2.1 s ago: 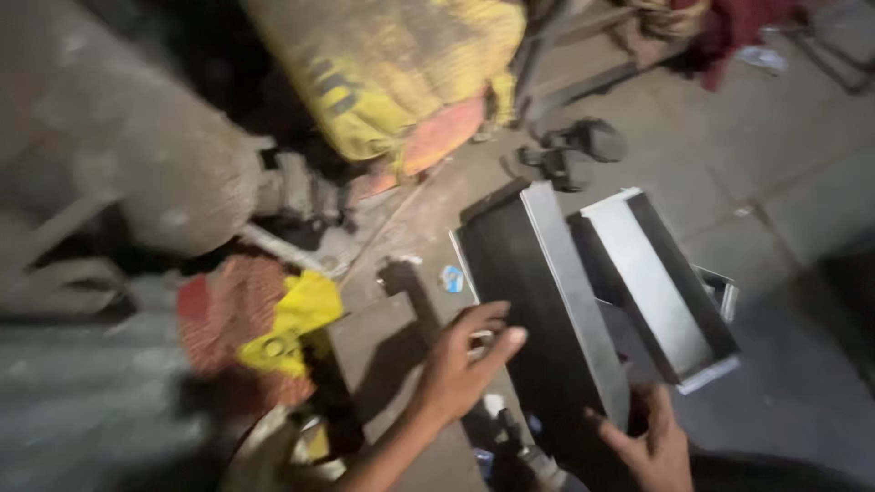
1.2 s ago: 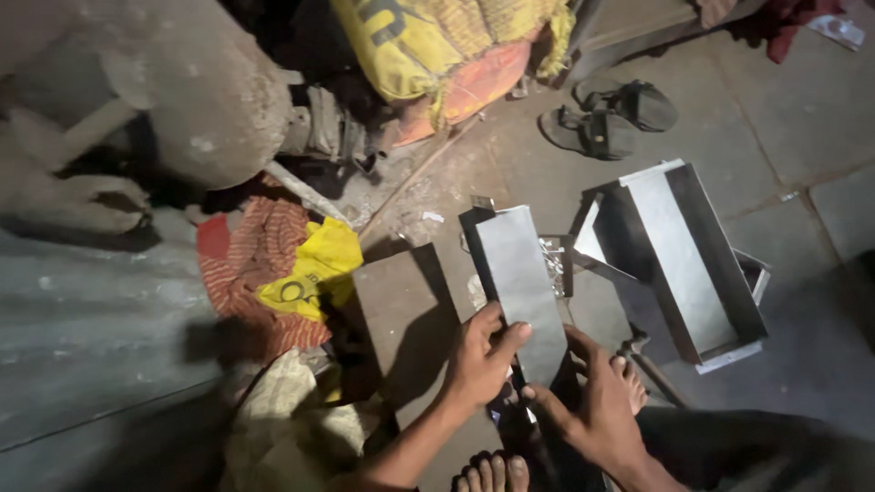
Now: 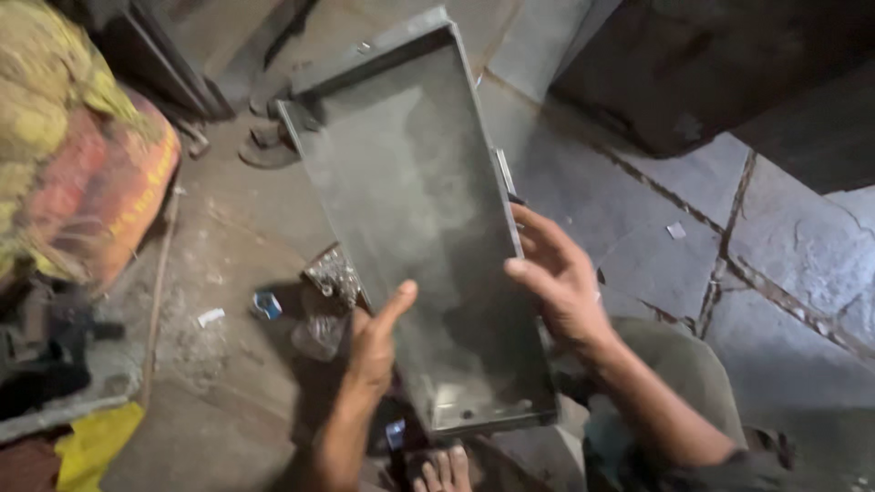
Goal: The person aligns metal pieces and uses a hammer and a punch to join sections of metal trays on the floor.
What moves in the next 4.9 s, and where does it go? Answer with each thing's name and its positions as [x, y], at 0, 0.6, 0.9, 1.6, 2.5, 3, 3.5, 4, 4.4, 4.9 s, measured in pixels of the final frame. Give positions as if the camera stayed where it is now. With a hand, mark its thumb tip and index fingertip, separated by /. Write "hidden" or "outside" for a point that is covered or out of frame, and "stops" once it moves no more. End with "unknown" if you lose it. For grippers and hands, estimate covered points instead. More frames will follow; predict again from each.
sheet metal tray: [417, 232] [258, 244] [215, 255] [278, 234] [616, 204] [554, 245] [588, 208] [581, 211] stops
sheet metal tray: [450, 195] [450, 195] [437, 190] [396, 165] stops
ball-peen hammer: [501, 286] [501, 286] [501, 286] [501, 300] [686, 251] [684, 268] [677, 261] [683, 248] [667, 252] [677, 287]
small metal punch: hidden hidden hidden [552, 294] hidden hidden hidden hidden [648, 287] hidden
left hand: [405, 285]/[393, 259] [269, 306]/[248, 280] [266, 347]/[242, 326] [299, 329]/[272, 302] [570, 219]/[584, 177] [534, 266]/[531, 224] [589, 237]/[579, 192] [600, 293]/[583, 279] [659, 278]/[651, 271] [607, 210]/[602, 210]
right hand: [513, 264]/[509, 210] [551, 226]/[546, 245] [541, 177]/[503, 179] [501, 304]/[499, 290] [682, 246]/[685, 235] [677, 264]/[696, 254] [675, 259]/[695, 249] [667, 246]/[674, 241] [659, 255]/[647, 257] [676, 286]/[665, 297]

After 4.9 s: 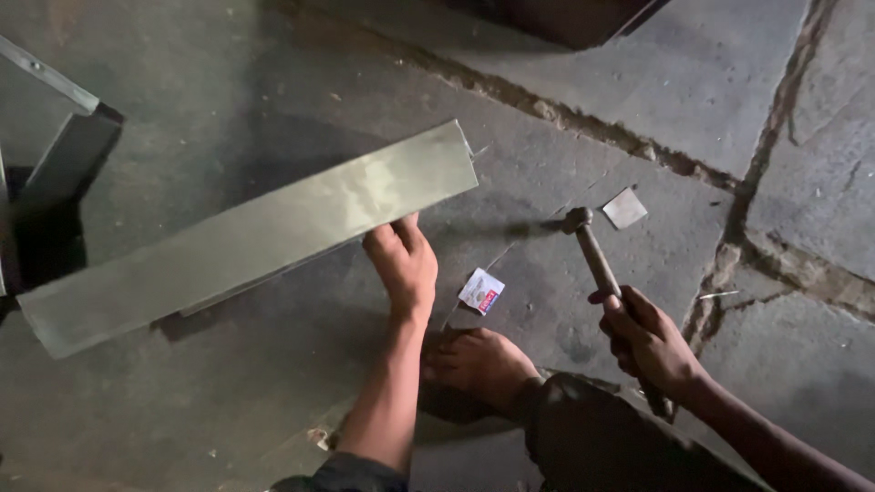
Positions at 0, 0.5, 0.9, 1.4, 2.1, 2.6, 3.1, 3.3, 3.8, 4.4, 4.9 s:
ball-peen hammer: [608, 287] [587, 289] [586, 281] [582, 285] [574, 288] [518, 271] [539, 279] [480, 292] [363, 317] [87, 426] [470, 278]
small metal punch: hidden hidden hidden [418, 228] [417, 221] [448, 214] [446, 232] [247, 316] [141, 318] [136, 323] [135, 364]
left hand: [406, 179]/[407, 175] [407, 167]/[405, 156] [422, 159]/[411, 148] [448, 174]/[447, 167] [451, 179]/[453, 175] [466, 183]/[477, 158] [432, 221]/[441, 194] [208, 312]/[215, 294] [88, 319]/[100, 302] [90, 301]/[72, 287] [49, 373]/[43, 354]
right hand: [601, 292]/[590, 304] [595, 312]/[584, 314] [591, 308]/[586, 267] [586, 317]/[587, 272] [583, 322]/[579, 281] [551, 315]/[537, 259] [549, 316]/[537, 286] [510, 323]/[494, 268] [422, 323]/[383, 274] [229, 377]/[140, 334] [490, 282]/[474, 250]

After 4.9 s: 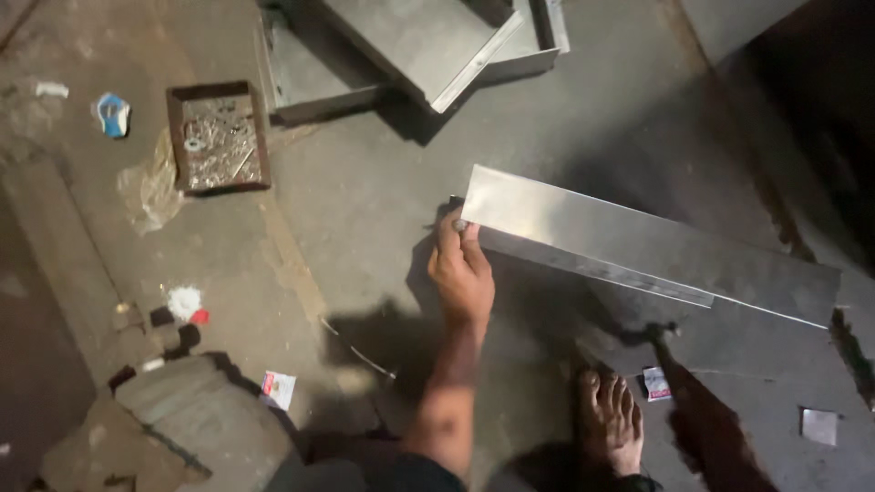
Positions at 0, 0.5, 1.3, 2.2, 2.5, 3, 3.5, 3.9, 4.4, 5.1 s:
sheet metal tray: [643, 249] [614, 236] [512, 222] [490, 221] [490, 221] [490, 221] [490, 221] [490, 221] [490, 230] [573, 235]
ball-peen hammer: [670, 369] [703, 418] [673, 415] [666, 419] [667, 412] [677, 365] [676, 346] [660, 325] [594, 257] [697, 250]
small metal punch: [461, 224] [475, 220] [499, 213] hidden hidden [625, 292] [630, 280] hidden hidden [482, 286]
left hand: [468, 192]/[465, 177] [489, 247]/[459, 221] [556, 336]/[535, 229] [605, 232]/[597, 229] [621, 234]/[615, 231] [639, 262]/[654, 261] [651, 267]/[658, 265] [647, 307]/[670, 285] [667, 306]/[666, 285] [490, 267]/[493, 262]
right hand: [666, 383]/[662, 349] [597, 239]/[590, 146] [659, 421]/[675, 397] [648, 427]/[648, 408] [655, 430]/[664, 389] [673, 406]/[693, 367] [679, 389]/[691, 344] [623, 344]/[649, 294] [604, 307]/[613, 254] [666, 275]/[671, 210]

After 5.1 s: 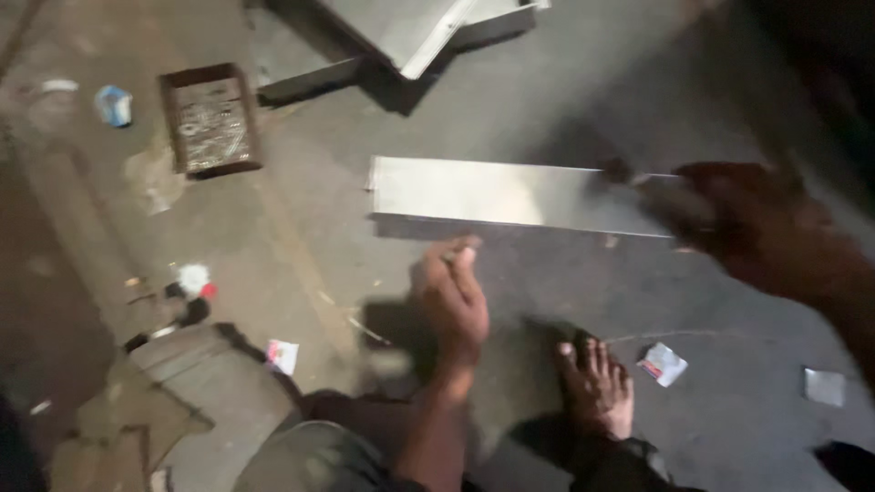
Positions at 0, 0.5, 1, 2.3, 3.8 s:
sheet metal tray: [547, 197] [577, 193] [585, 195] [736, 184] [767, 189]
sheet metal tray: [396, 27] [396, 27] [396, 27] outside [437, 196]
ball-peen hammer: [663, 202] [691, 223] [469, 275] [681, 387] [681, 387]
small metal punch: [458, 251] [394, 220] [420, 216] [358, 143] [537, 276]
left hand: [465, 232]/[468, 228] [397, 200]/[394, 199] [418, 197]/[428, 166] outside/[336, 24] [523, 214]/[517, 202]
right hand: [648, 234]/[653, 166] [656, 261]/[675, 207] [525, 310]/[501, 251] [559, 365]/[547, 329] [571, 227]/[586, 187]

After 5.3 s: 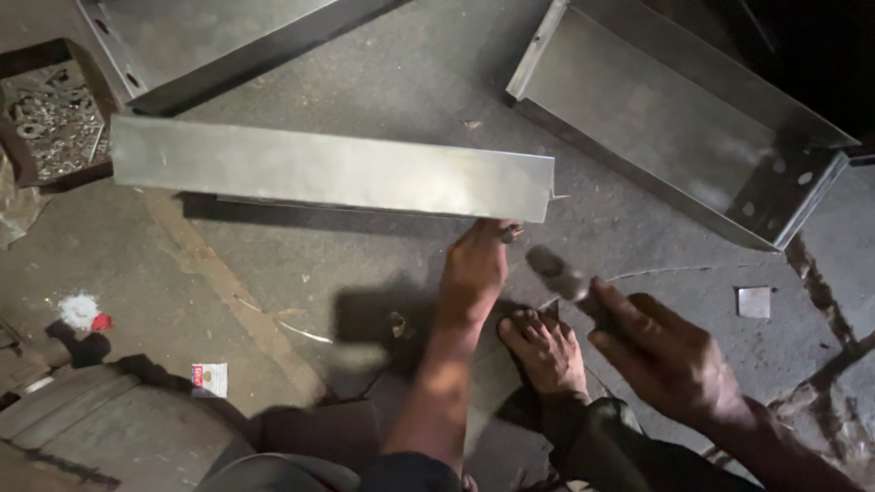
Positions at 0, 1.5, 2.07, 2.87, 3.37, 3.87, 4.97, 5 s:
sheet metal tray: [335, 169] [453, 183] [505, 182] [505, 182] [505, 182] [505, 182] outside outside
ball-peen hammer: [595, 307] [623, 176] [490, 240] [438, 246] [403, 251] [338, 236] [547, 345] [547, 345]
small metal punch: [510, 232] [253, 232] [252, 220] [293, 212] [316, 208] [294, 216] outside outside
left hand: [518, 196]/[526, 190] [241, 208]/[239, 204] [244, 195]/[240, 192] unknown
right hand: [599, 340]/[604, 287] [591, 227]/[603, 153] [507, 293]/[495, 214] unknown

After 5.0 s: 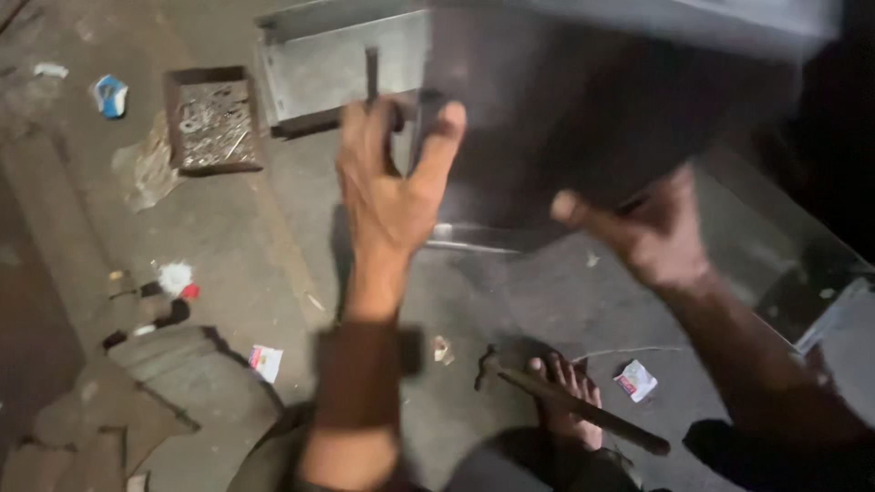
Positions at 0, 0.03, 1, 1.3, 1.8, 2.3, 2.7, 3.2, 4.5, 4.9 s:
sheet metal tray: [602, 116] [609, 117] [440, 217] [436, 215] [437, 211] [437, 211] [437, 211] [437, 211] [428, 210] [497, 237]
ball-peen hammer: [567, 402] [567, 402] [567, 402] [567, 402] [540, 397] [595, 412] [620, 404] [643, 386] [544, 241] [641, 275]
small metal punch: [372, 79] [381, 60] [507, 237] [507, 251] [508, 274] [535, 284] [536, 282] [557, 295] hidden [347, 233]
left hand: [463, 132]/[430, 117] [474, 126]/[434, 107] [557, 310]/[514, 248] [530, 347]/[523, 328] [531, 257]/[528, 253] [552, 265]/[554, 251] [550, 268]/[552, 256] [559, 259]/[568, 258] [396, 226]/[415, 223] [350, 216]/[349, 213]
right hand: [566, 213]/[597, 135] [564, 227]/[584, 162] [571, 283]/[575, 249] [575, 289]/[590, 249] [546, 424]/[549, 385] [598, 443]/[599, 394] [606, 423]/[618, 370] [632, 406]/[647, 360] [555, 292]/[577, 234] [629, 313]/[648, 235]

